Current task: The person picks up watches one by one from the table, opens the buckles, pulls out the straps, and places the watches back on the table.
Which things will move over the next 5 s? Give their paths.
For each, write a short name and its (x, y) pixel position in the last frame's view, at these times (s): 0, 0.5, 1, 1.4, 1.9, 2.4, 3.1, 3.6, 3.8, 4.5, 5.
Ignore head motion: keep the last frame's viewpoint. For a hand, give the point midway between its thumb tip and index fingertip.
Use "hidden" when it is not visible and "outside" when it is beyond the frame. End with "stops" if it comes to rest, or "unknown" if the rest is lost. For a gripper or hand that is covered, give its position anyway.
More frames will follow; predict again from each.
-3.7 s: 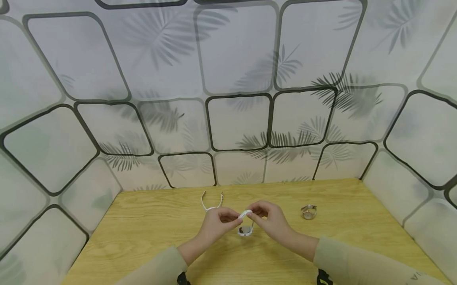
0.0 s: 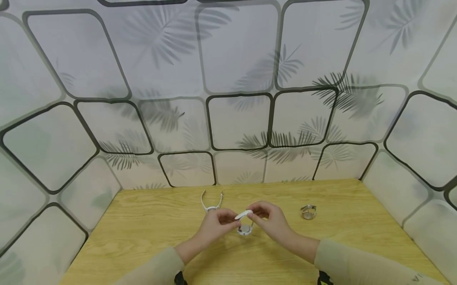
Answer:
right hand: (247, 212) (246, 214) (245, 215) (244, 216) (245, 218) (246, 220) stops

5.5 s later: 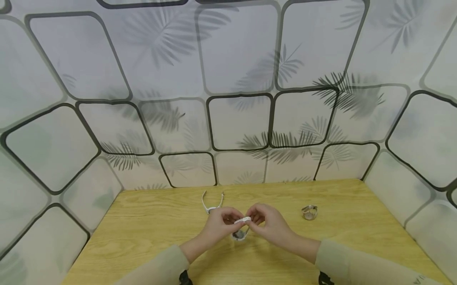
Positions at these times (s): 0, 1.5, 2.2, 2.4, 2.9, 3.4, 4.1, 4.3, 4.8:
right hand: (246, 220) (246, 220) (246, 218) (247, 218) (246, 215) (247, 215) (247, 213) (246, 215) (249, 210)

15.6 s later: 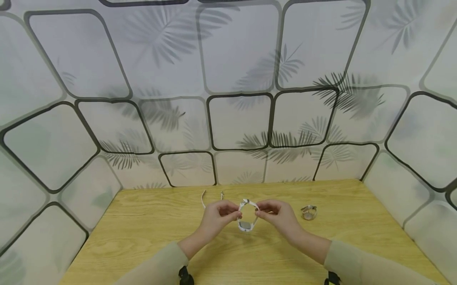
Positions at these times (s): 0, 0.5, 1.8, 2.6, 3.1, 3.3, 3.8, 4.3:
white wristwatch: (246, 226) (245, 223) (247, 217) (249, 221) (249, 218) (249, 217) (249, 213) (247, 211)
left hand: (241, 211) (239, 210) (240, 204) (244, 209) (243, 207) (243, 206) (242, 203) (239, 201)
right hand: (255, 208) (259, 204) (262, 198) (260, 203) (261, 203) (261, 202) (260, 200) (257, 199)

